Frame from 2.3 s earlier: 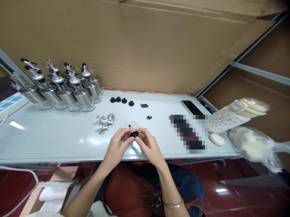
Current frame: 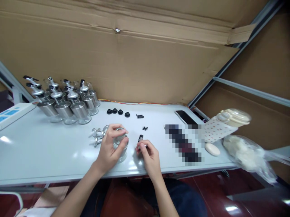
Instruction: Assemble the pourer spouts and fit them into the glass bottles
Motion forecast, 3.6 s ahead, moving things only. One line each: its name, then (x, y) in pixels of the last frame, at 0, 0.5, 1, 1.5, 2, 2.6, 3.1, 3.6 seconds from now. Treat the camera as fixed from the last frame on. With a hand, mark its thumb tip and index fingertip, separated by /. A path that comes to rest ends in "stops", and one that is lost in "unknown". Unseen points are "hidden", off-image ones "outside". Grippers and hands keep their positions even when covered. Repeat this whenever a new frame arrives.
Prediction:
silver pourer spout with black cap and stopper: (141, 143) (155, 131) (145, 130) (145, 132) (145, 133) (144, 133) (143, 135) (144, 136)
glass bottle with steel sleeve: (120, 146) (139, 146) (139, 146) (137, 149) (137, 150) stops
left hand: (125, 138)/(126, 134) (147, 143)/(139, 126) (147, 144)/(138, 125) (147, 147)/(142, 127) (147, 150)/(142, 129) (148, 148)/(142, 131) (146, 148)/(139, 137) (145, 148)/(139, 137)
right hand: (141, 143)/(138, 147) (139, 147)/(153, 125) (136, 140)/(137, 129) (138, 143)/(141, 129) (138, 144)/(139, 130) (138, 144)/(138, 131) (140, 144)/(136, 137) (141, 145)/(135, 139)

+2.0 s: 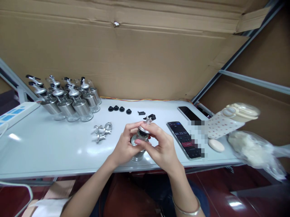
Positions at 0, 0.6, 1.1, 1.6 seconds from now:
left hand: (148, 145)/(142, 125) (148, 144)/(142, 127) (146, 144)/(139, 133) (146, 144)/(140, 133)
right hand: (138, 140)/(139, 126) (138, 140)/(138, 126) (141, 139)/(136, 132) (142, 141)/(136, 135)

